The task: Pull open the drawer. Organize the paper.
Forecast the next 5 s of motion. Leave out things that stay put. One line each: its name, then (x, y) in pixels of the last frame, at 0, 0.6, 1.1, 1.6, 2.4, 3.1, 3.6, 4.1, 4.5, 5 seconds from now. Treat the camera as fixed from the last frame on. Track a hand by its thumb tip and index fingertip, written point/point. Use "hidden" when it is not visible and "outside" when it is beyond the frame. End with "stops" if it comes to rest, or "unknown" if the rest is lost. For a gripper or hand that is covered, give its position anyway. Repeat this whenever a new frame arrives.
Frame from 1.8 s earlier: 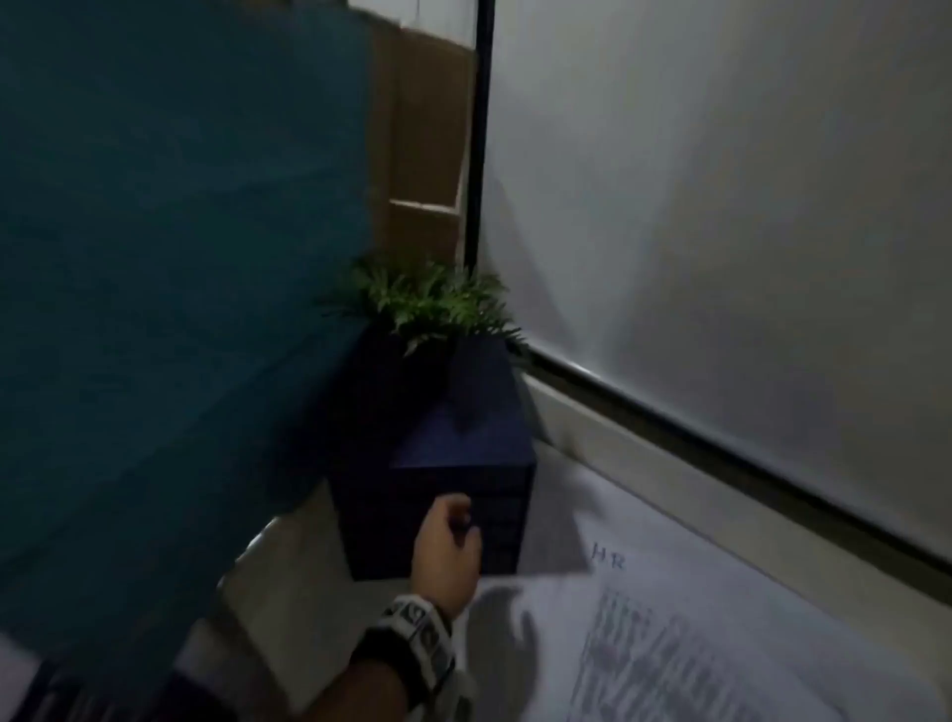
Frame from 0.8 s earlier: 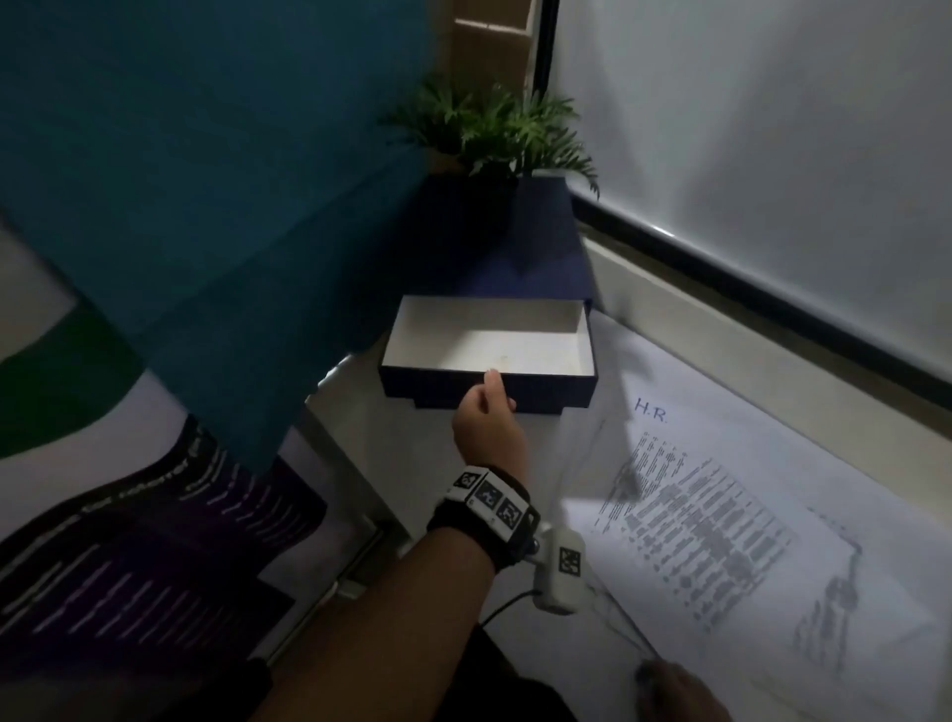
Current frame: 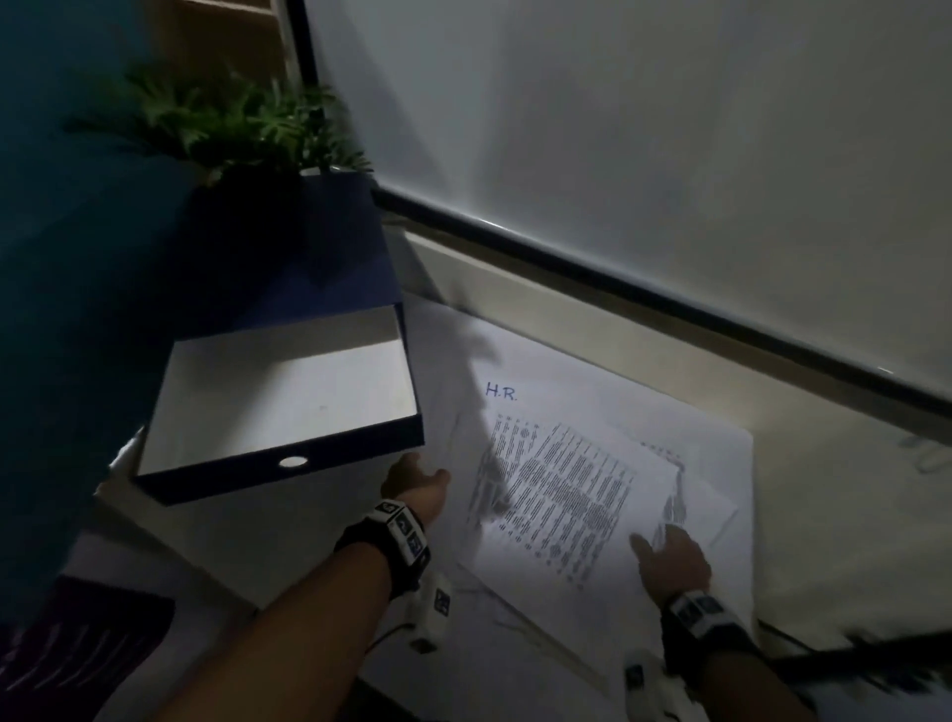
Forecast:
main stack of papers: (550, 503) (508, 485) (553, 446) (588, 358) (540, 492) (518, 425) (484, 476) (479, 470) (471, 472) (478, 477)
printed sheets with blue H.R. heading: hidden (644, 472) (644, 472) (644, 472) (644, 472) (644, 472) (613, 475) (587, 466) (583, 462) (610, 402)
left hand: (446, 470)/(419, 457) (476, 457)/(451, 450) (483, 427)/(457, 414) (521, 379)/(506, 357) (486, 472)/(480, 461) (463, 422)/(452, 419) (432, 465)/(428, 467) (425, 464)/(417, 471) (422, 466)/(412, 463) (436, 469)/(424, 467)
right hand: (629, 537)/(665, 532) (551, 481)/(589, 458) (591, 451)/(601, 432) (638, 403)/(651, 384) (603, 492)/(598, 474) (637, 517)/(704, 508) (597, 509)/(673, 508) (575, 503)/(628, 508) (586, 507)/(611, 510) (664, 417)/(668, 411)

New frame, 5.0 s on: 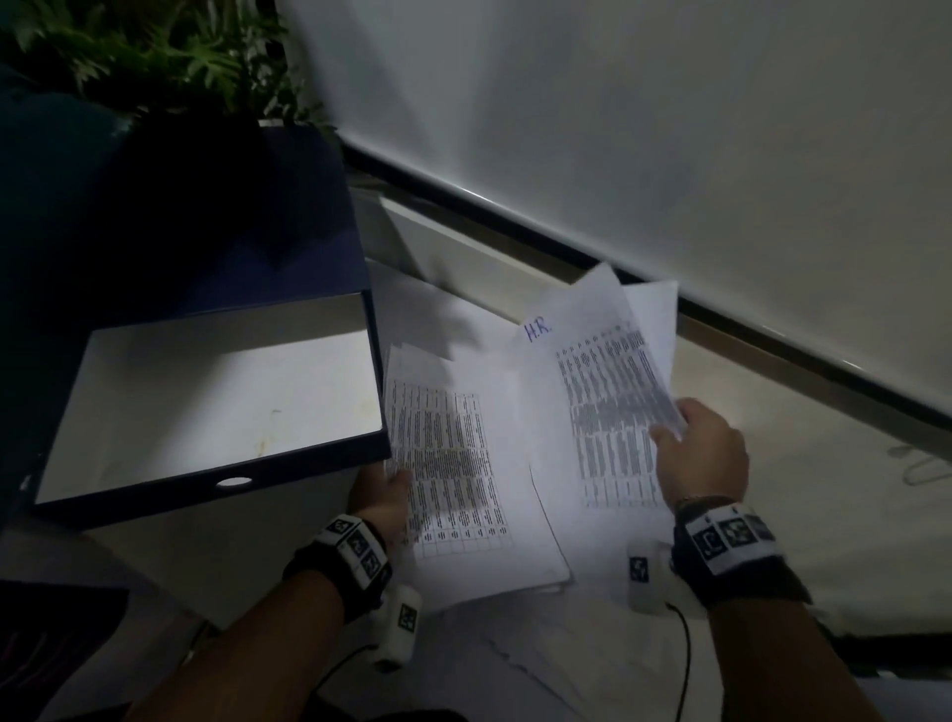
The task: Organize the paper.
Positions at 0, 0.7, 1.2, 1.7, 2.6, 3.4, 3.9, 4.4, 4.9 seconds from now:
main stack of papers: (454, 476) (435, 475) (442, 510) (490, 487) (583, 302) (499, 483) (471, 483) (456, 482) (455, 481)
printed sheets with blue H.R. heading: (602, 417) (562, 449) (528, 474) hidden hidden hidden hidden hidden hidden
pair of blank white sheets: hidden hidden hidden hidden hidden (634, 467) (609, 478) (560, 446) (592, 466)
left hand: (408, 469)/(396, 464) (415, 456)/(425, 476) (418, 465)/(406, 445) (420, 438)/(400, 446) (477, 339)/(473, 298) (432, 460)/(425, 455) (407, 463)/(392, 465) (394, 463)/(385, 474) (389, 465)/(391, 474)
right hand: (656, 425)/(661, 418) (607, 456)/(614, 449) (574, 456)/(564, 431) (539, 428)/(554, 399) (611, 367)/(628, 346) (597, 493)/(661, 510) (583, 483)/(665, 487) (557, 474)/(618, 459) (578, 483)/(662, 504)

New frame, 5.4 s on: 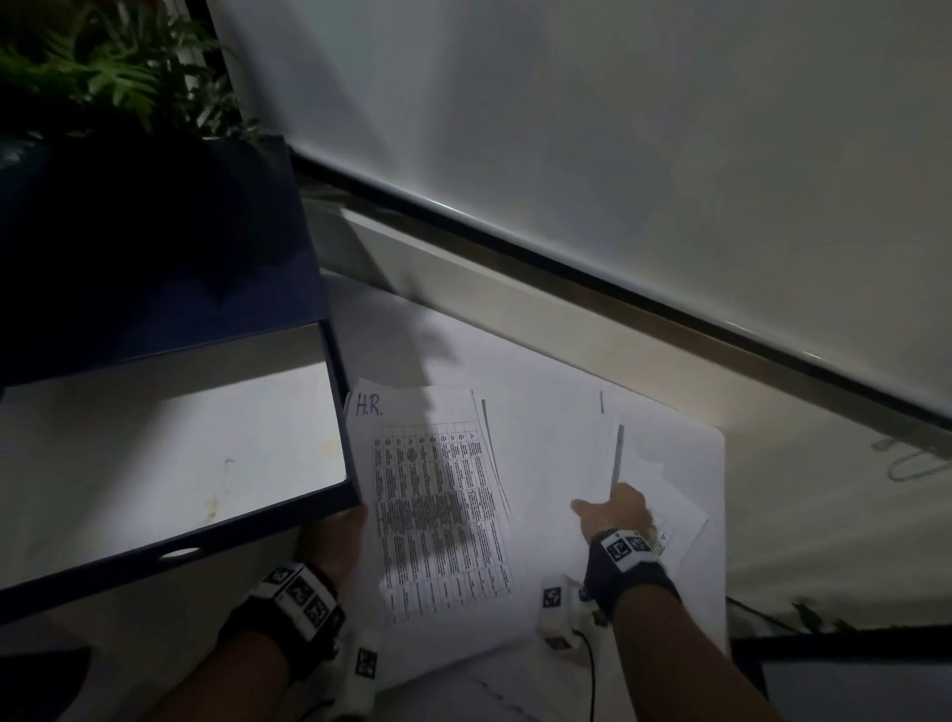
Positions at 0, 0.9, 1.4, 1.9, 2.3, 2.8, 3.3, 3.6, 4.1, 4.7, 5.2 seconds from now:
main stack of papers: (439, 518) (463, 548) (471, 522) (444, 522) (439, 523) (436, 533) (468, 554) (407, 537) (468, 530) (548, 342) (500, 460)
pair of blank white sheets: (565, 484) (595, 342) hidden hidden hidden hidden hidden hidden hidden hidden hidden
few blank white sheets: hidden hidden (585, 448) (565, 465) (554, 462) (549, 446) (580, 353) (501, 513) hidden hidden hidden
left hand: (362, 506)/(362, 516) (407, 504)/(402, 494) (405, 490)/(399, 491) (388, 512)/(370, 496) (386, 512)/(364, 491) (379, 516)/(355, 496) (413, 511)/(402, 496) (399, 509)/(403, 508) (412, 500)/(391, 485) (445, 401)/(441, 375) (433, 443)/(431, 438)
right hand: (575, 506)/(600, 502) (689, 346)/(684, 337) (547, 498)/(547, 478) (531, 484)/(605, 484) (528, 485)/(591, 479) (557, 463)/(584, 448) (612, 383)/(637, 341) (541, 493)/(562, 441) (514, 497)/(543, 478) (572, 399)/(598, 386) (606, 451)/(618, 450)

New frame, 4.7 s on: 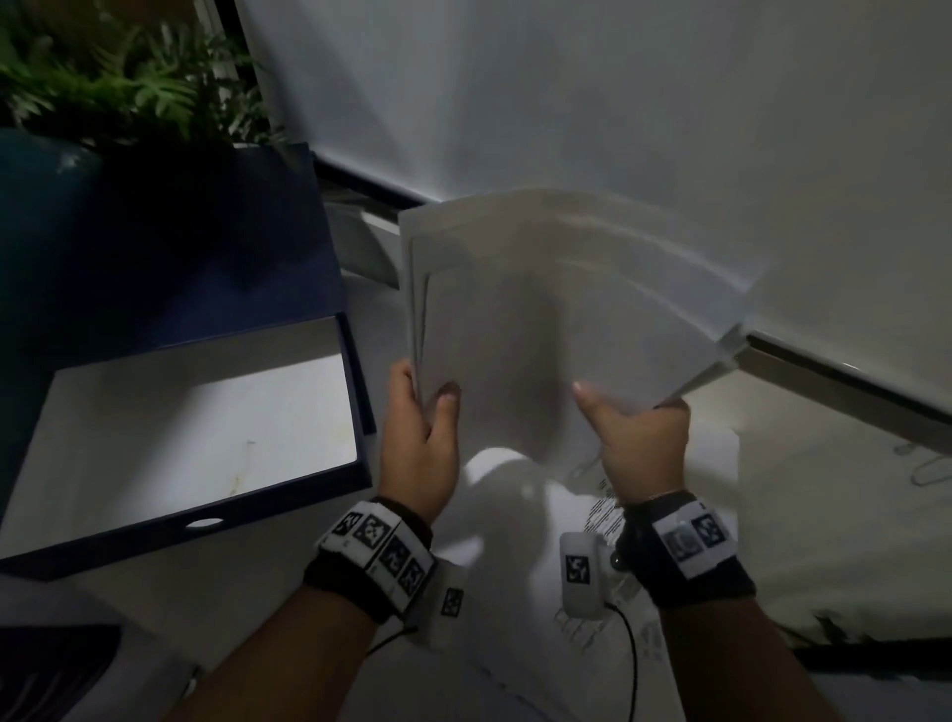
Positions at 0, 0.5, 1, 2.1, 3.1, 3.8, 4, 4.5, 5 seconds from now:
main stack of papers: (550, 335) (506, 452) (442, 506) (444, 510) (459, 535) (421, 536) (430, 541) (472, 553) (478, 532)
white sheets with red lettering: (633, 470) (633, 470) (579, 471) (608, 513) (580, 379) (497, 479) (496, 457) hidden hidden
left hand: (451, 391)/(446, 364) (441, 434)/(440, 429) (380, 498)/(375, 499) (384, 498)/(367, 482) (420, 505)/(412, 499) (406, 490)/(400, 478) (400, 486)/(400, 481) (397, 487)/(398, 482) (397, 483)/(393, 485)
right hand: (574, 391)/(599, 379) (611, 447)/(625, 447) (518, 499)/(569, 509) (630, 528)/(665, 514) (692, 337)/(690, 326) (598, 445)/(595, 444) (568, 397)/(562, 393) (532, 513)/(572, 502) (536, 475)/(564, 453)

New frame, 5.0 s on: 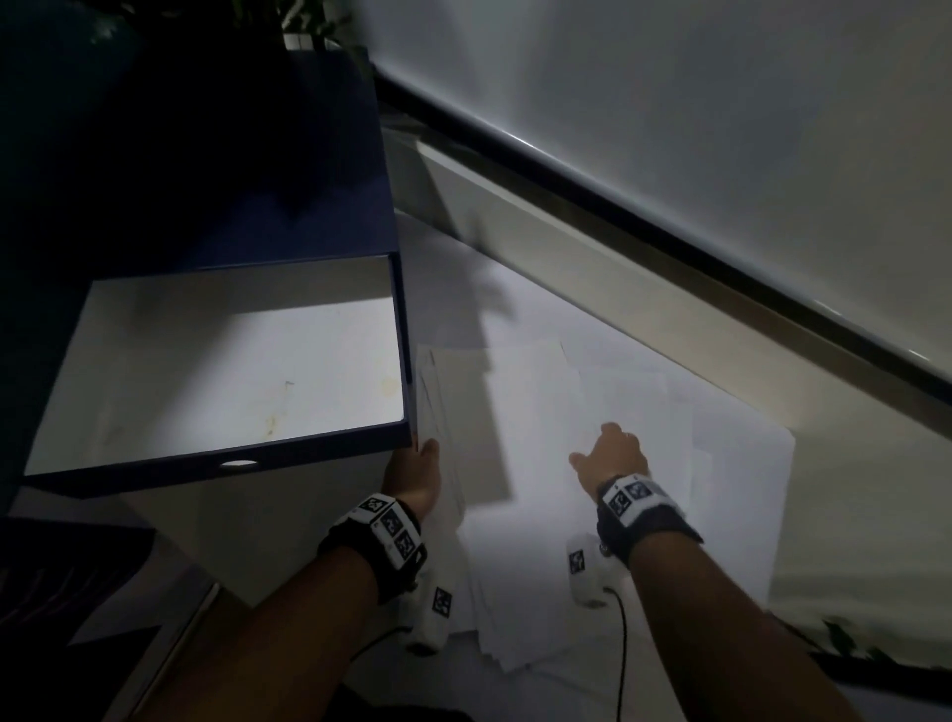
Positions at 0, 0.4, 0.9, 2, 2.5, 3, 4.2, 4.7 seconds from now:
main stack of papers: (506, 499) (512, 487) (637, 331) (499, 472) (491, 473) (468, 488) (627, 425) (603, 430)
fanned bunch of white sheets: (647, 432) (647, 432) (647, 432) (627, 457) (642, 413) (618, 410) hidden hidden
left hand: (430, 439)/(423, 439) (466, 443)/(443, 410) (524, 370)/(513, 328) (445, 448)/(436, 431) (435, 456)/(417, 437) (448, 458)/(439, 449) (525, 437)/(533, 403) (538, 415)/(491, 348)
right hand: (573, 450)/(605, 431) (558, 467)/(610, 437) (659, 392)/(681, 373) (611, 484)/(672, 472) (712, 418)/(707, 417) (703, 402)/(704, 400) (675, 435)/(700, 421) (654, 443)/(678, 419)

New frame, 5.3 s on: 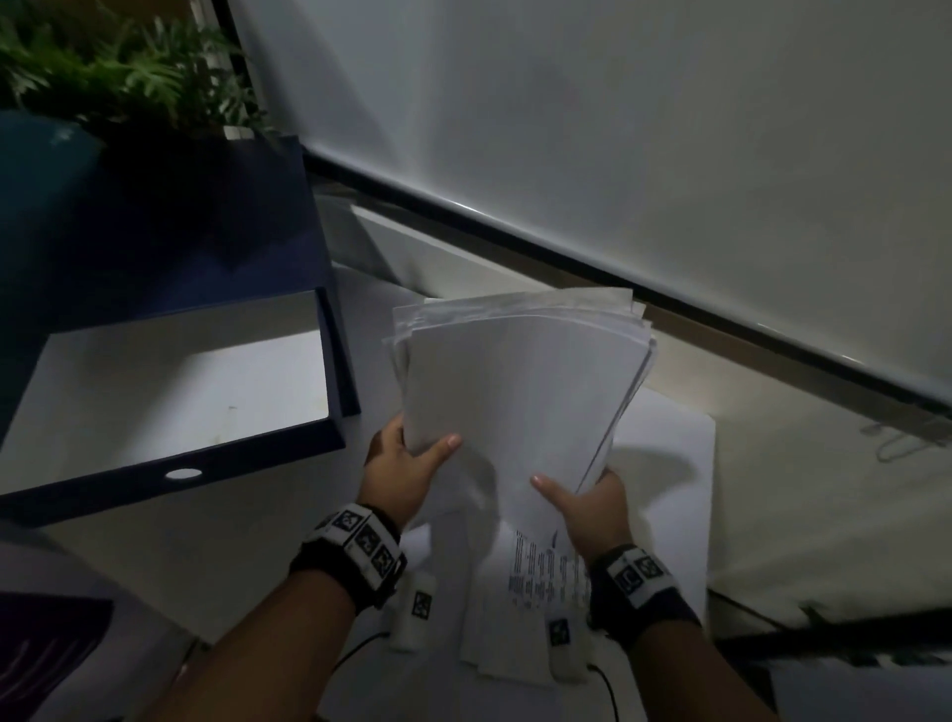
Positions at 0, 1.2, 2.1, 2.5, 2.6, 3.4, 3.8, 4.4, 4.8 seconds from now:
main stack of papers: (518, 409) (438, 503) (443, 511) (448, 522) (428, 507) (466, 514) (446, 514) (450, 515) (445, 552)
printed sheets with black HR heading: (535, 588) (570, 512) (579, 442) (579, 421) (546, 472) hidden hidden hidden hidden
sheet with printed table: hidden hidden hidden hidden hidden (610, 453) (606, 467) (577, 453) (540, 395)
left hand: (457, 434)/(430, 412) (377, 492)/(367, 482) (390, 495)/(371, 487) (423, 485)/(407, 481) (415, 482)/(406, 483) (417, 484)/(381, 464) (395, 481)/(370, 459) (398, 484)/(371, 461) (415, 475)/(399, 462)
right hand: (534, 478)/(552, 466) (561, 521)/(628, 509) (624, 416)/(624, 404) (643, 394)/(651, 379) (606, 443)/(614, 431) (563, 453)/(603, 455) (576, 474)/(654, 483) (604, 448)/(618, 449) (590, 388)/(594, 383)

